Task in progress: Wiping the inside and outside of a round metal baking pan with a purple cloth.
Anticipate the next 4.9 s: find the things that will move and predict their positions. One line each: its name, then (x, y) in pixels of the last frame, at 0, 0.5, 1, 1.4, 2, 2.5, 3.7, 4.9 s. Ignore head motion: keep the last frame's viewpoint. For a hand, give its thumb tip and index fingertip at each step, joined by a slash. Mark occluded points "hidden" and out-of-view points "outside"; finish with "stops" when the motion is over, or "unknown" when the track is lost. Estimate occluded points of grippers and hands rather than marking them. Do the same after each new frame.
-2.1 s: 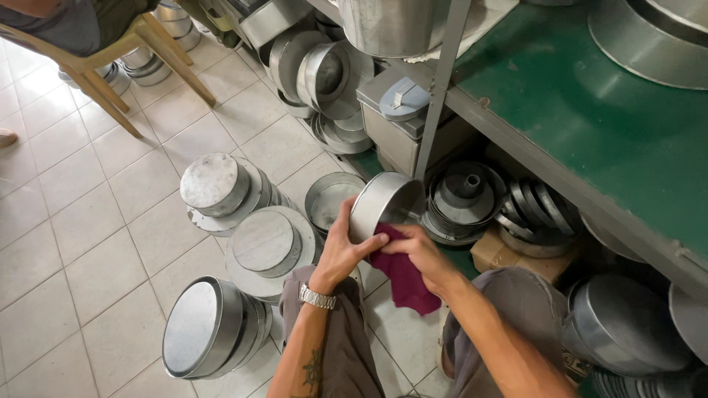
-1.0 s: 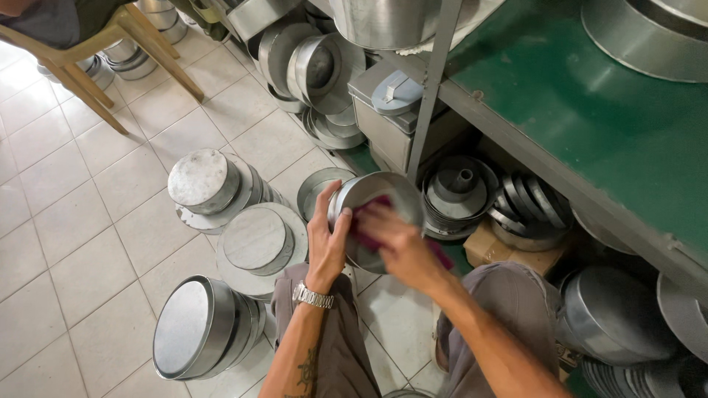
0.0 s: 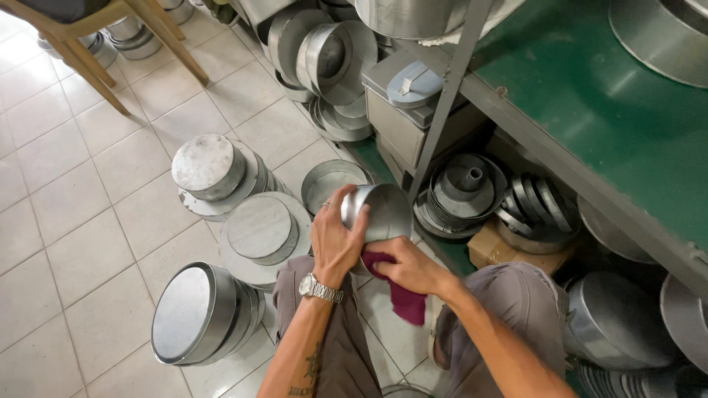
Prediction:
round metal baking pan: (377, 224) (388, 237) (372, 226) (366, 225) (372, 232) (384, 225) (369, 245) (380, 229)
purple cloth: (400, 290) (440, 266) (390, 214) (387, 220) (390, 223) (411, 235) (382, 215) (400, 207)
left hand: (367, 209)/(358, 184) (394, 230)/(376, 235) (356, 205)/(356, 224) (352, 204)/(357, 219) (356, 209)/(364, 219) (369, 220)/(374, 219) (363, 208)/(376, 223) (362, 230)/(378, 225)
right hand: (373, 268)/(372, 273) (405, 252)/(402, 244) (391, 233)/(367, 221) (397, 217)/(368, 202) (401, 222)/(378, 195) (413, 225)/(413, 195) (393, 236)/(365, 218) (412, 219)/(389, 199)

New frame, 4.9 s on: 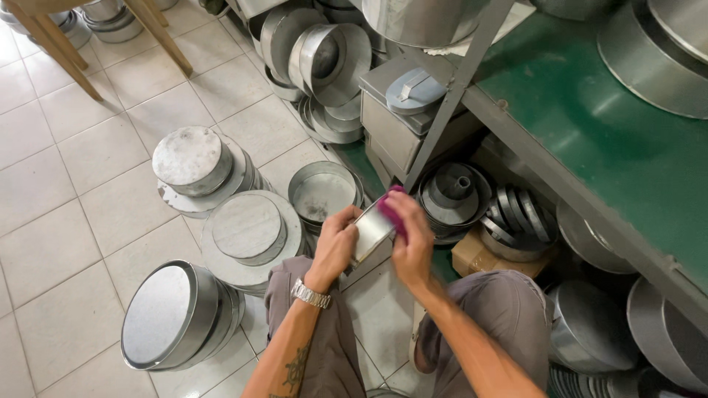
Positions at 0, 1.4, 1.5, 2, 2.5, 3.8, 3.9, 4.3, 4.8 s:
round metal baking pan: (372, 232) (360, 239) (356, 242) (364, 241) (356, 235) (370, 243) (367, 240) stops
purple cloth: (393, 211) (375, 224) (370, 221) (389, 211) (373, 219) (396, 209) (393, 213) (379, 210) (378, 221)
left hand: (353, 232)/(369, 229) (348, 208)/(363, 215) (348, 207)/(363, 215) (356, 216)/(368, 220) (343, 202)/(352, 222) (357, 208)/(359, 227) (358, 207)/(361, 228) (353, 206)/(353, 228) (352, 225)/(365, 228)
right hand: (404, 223)/(383, 202) (376, 245)/(345, 234) (382, 238)/(349, 228) (393, 224)/(370, 204) (373, 241)/(344, 224) (397, 230)/(376, 199) (388, 236)/(371, 216) (394, 225)/(365, 212) (385, 235)/(357, 225)

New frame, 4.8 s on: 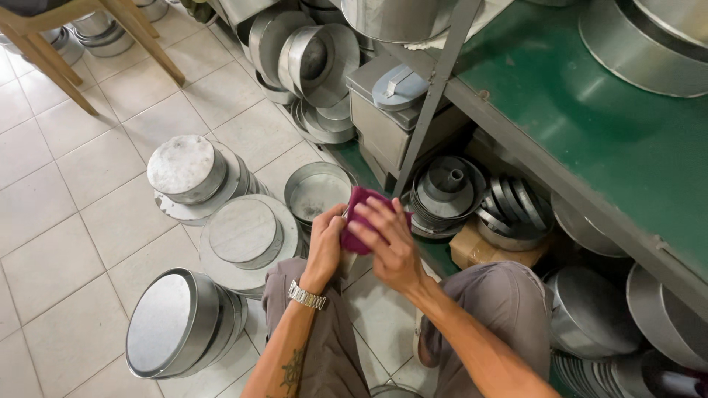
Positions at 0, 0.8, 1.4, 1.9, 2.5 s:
purple cloth: (368, 218) (397, 229) (373, 234) (385, 216) (374, 203)
left hand: (345, 224)/(358, 226) (348, 228)/(363, 219) (340, 204)/(352, 225) (362, 215)/(371, 225) (356, 208)/(358, 222)
right hand: (376, 232)/(347, 223) (395, 231)/(391, 196) (358, 255)/(334, 247) (392, 227)/(368, 207) (392, 210)/(364, 192)

